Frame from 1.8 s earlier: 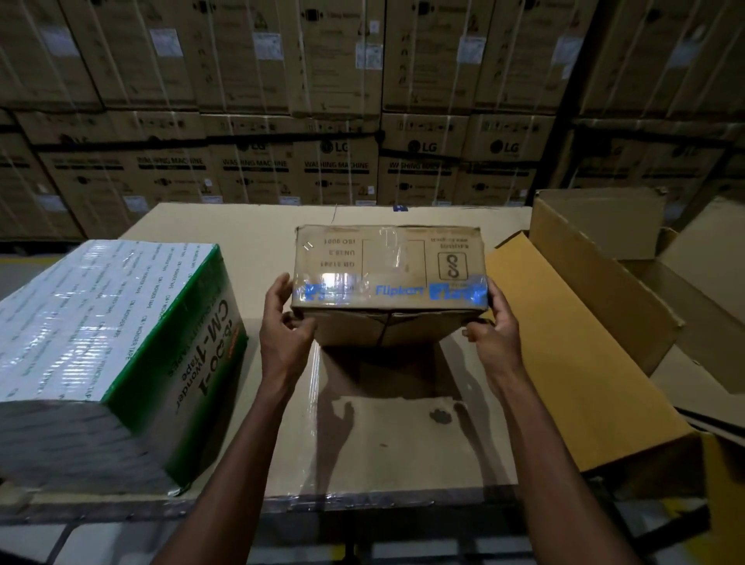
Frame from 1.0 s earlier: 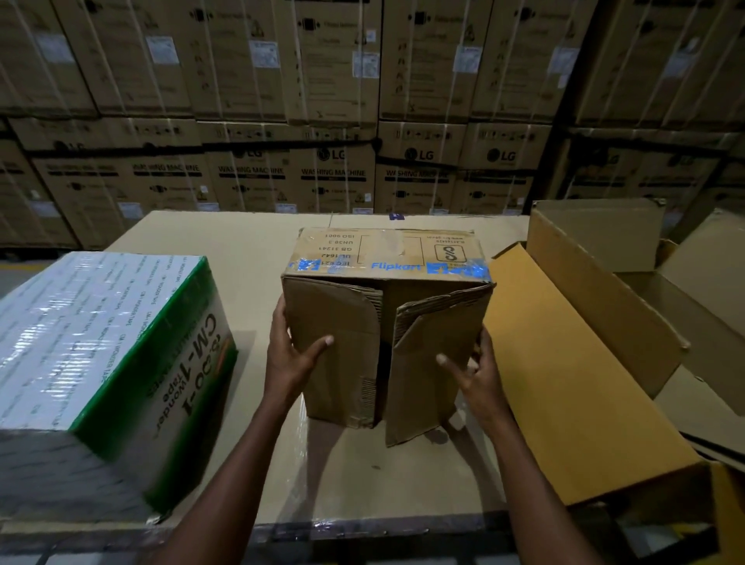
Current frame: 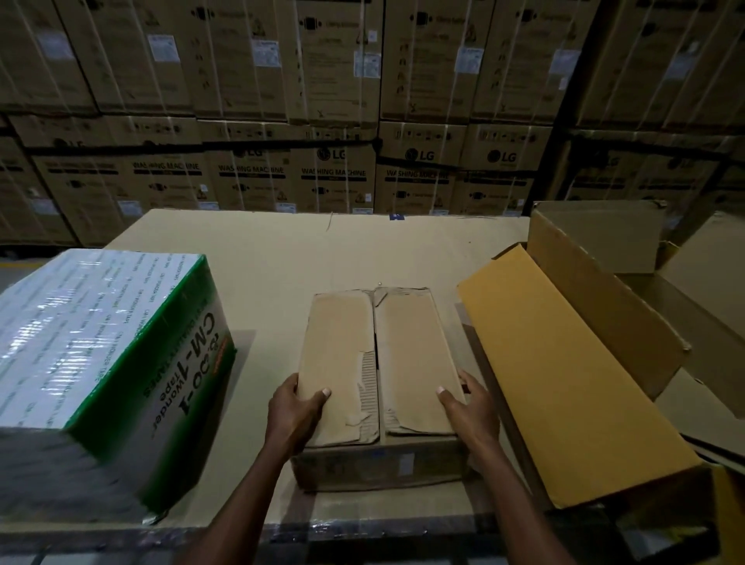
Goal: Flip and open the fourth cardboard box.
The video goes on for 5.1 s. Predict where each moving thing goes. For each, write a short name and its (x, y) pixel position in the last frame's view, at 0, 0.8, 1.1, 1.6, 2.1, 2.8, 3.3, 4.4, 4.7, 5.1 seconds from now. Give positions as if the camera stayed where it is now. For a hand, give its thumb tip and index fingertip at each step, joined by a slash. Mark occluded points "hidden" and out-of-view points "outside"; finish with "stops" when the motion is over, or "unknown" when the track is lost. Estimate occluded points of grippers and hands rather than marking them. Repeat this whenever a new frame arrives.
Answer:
left hand: (328, 387)/(312, 376) (380, 388)/(382, 369) (400, 420)/(393, 398) (375, 401)/(380, 378) (271, 386)/(248, 371) (345, 385)/(345, 361) (356, 348)/(354, 351) (381, 437)/(365, 452) (379, 390)/(375, 387) (356, 357)/(344, 330)
right hand: (438, 388)/(455, 372) (395, 424)/(383, 396) (500, 387)/(495, 362) (493, 426)/(505, 418) (455, 407)/(469, 389) (412, 382)/(414, 362) (424, 338)/(426, 355) (407, 443)/(417, 461) (392, 394)/(393, 372) (386, 368)/(389, 331)

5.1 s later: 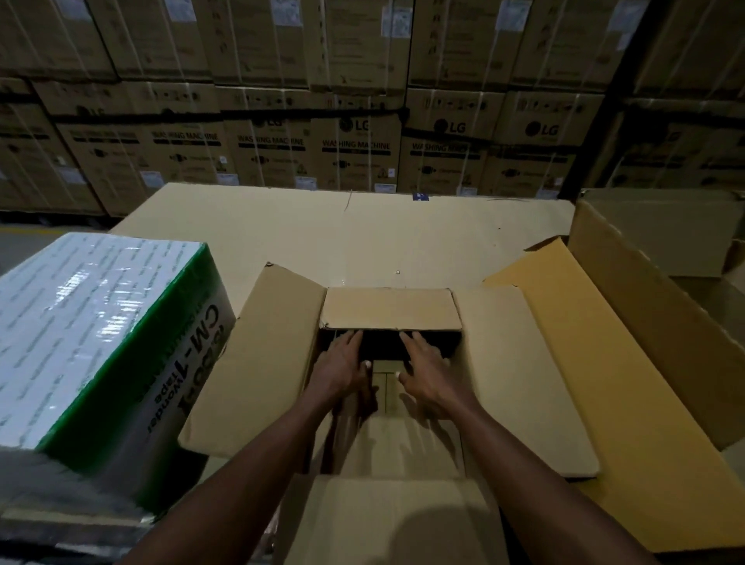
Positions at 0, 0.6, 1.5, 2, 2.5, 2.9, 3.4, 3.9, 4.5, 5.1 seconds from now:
small brown Flipkart cardboard box: (388, 390) (382, 367) (393, 389) (395, 395) (385, 399) (383, 396) (383, 391) (388, 406) (429, 424) (671, 479)
left hand: (367, 361)/(355, 330) (363, 304)/(356, 270) (357, 368)/(351, 353) (354, 406)/(346, 388) (295, 369)/(289, 357) (261, 355)/(263, 341) (324, 344)/(310, 345) (303, 343)/(297, 355) (295, 318)/(288, 317) (327, 75)/(310, 82)
right hand: (398, 375)/(405, 334) (394, 311)/(398, 271) (502, 362)/(511, 338) (534, 373)/(523, 344) (462, 361)/(456, 341) (461, 356)/(458, 338) (447, 350)/(451, 343) (489, 349)/(499, 373) (588, 322)/(590, 347) outside

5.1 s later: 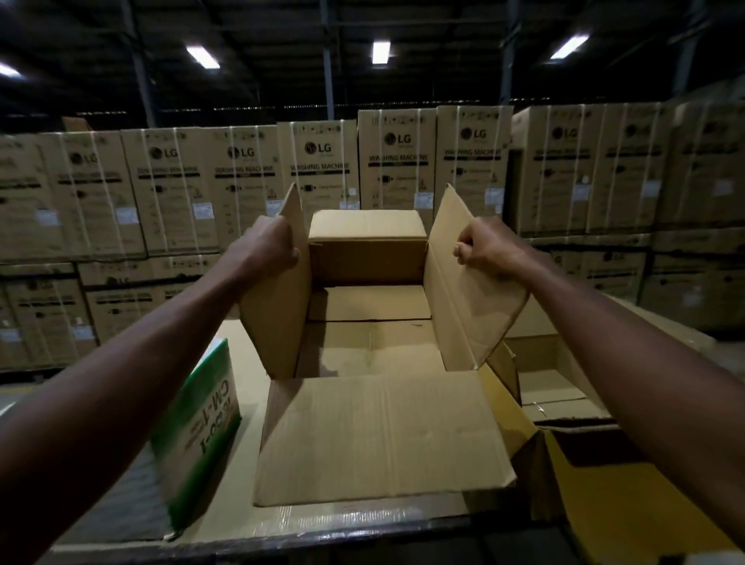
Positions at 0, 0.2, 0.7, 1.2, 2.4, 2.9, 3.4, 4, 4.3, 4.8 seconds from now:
small brown Flipkart cardboard box: (370, 317) (407, 290) (596, 245) (626, 267) (562, 353) (556, 378) (557, 379) (557, 379) (564, 378) (562, 375)
left hand: (293, 249)/(291, 250) (323, 216)/(324, 220) (517, 170)/(523, 163) (559, 206)/(557, 203) (515, 312)/(523, 309) (509, 343)/(516, 344) (510, 344)/(508, 345) (512, 345)/(510, 345) (528, 340)/(526, 343) (551, 330)/(545, 341)
right hand: (455, 247)/(455, 253) (502, 216)/(502, 222) (699, 165)/(694, 171) (710, 199)/(710, 205) (604, 307)/(607, 313) (598, 336)/(599, 341) (608, 333)/(609, 336) (616, 343)/(616, 345) (617, 339)/(617, 341) (613, 331)/(607, 336)

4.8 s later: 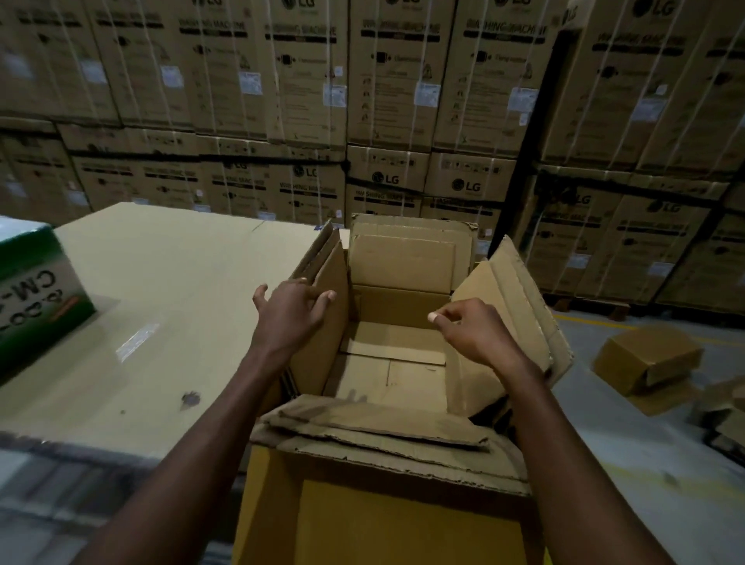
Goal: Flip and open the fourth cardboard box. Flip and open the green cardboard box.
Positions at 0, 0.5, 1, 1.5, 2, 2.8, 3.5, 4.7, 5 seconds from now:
green and white CM-1 tape box: (35, 297) (35, 297) (35, 297) (35, 297) (35, 297) outside outside outside outside
left hand: (329, 292)/(326, 305) (115, 403)/(134, 413) outside outside outside outside outside outside outside
right hand: (431, 310)/(431, 314) (225, 343)/(216, 344) outside outside outside outside (30, 338)/(46, 334) (44, 344)/(43, 350) (51, 381)/(49, 387)

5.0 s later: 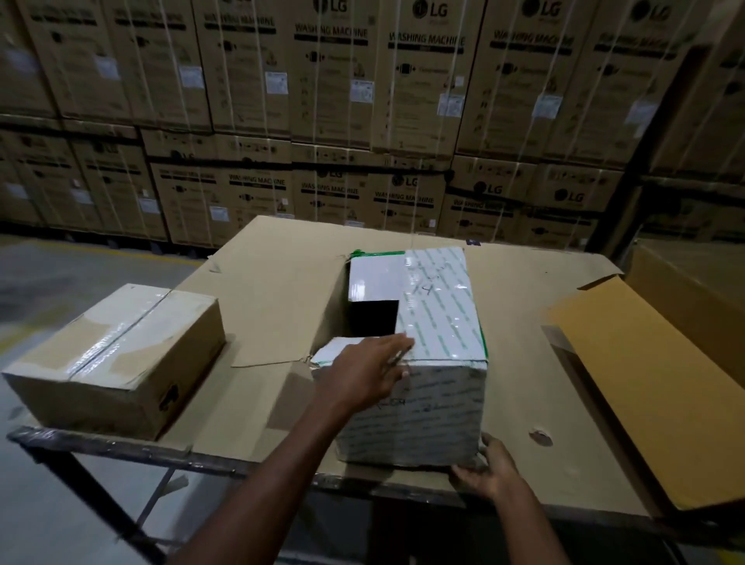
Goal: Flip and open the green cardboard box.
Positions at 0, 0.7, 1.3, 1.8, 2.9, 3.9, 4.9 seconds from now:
green and white CM-1 tape box: (407, 355) (416, 363) (419, 361) (417, 365) (416, 364) (415, 367) (424, 365)
left hand: (406, 369)/(412, 337) (353, 327)/(354, 323) (349, 322)/(347, 340) (347, 325)/(346, 322) (411, 260)/(406, 269) (394, 373)/(393, 386) (384, 299)/(387, 296)
right hand: (476, 434)/(462, 439) (422, 331)/(415, 334) (449, 298)/(457, 308) (530, 362)/(538, 387) (540, 298)/(517, 301) (446, 376)/(443, 394) (433, 319)/(448, 270)

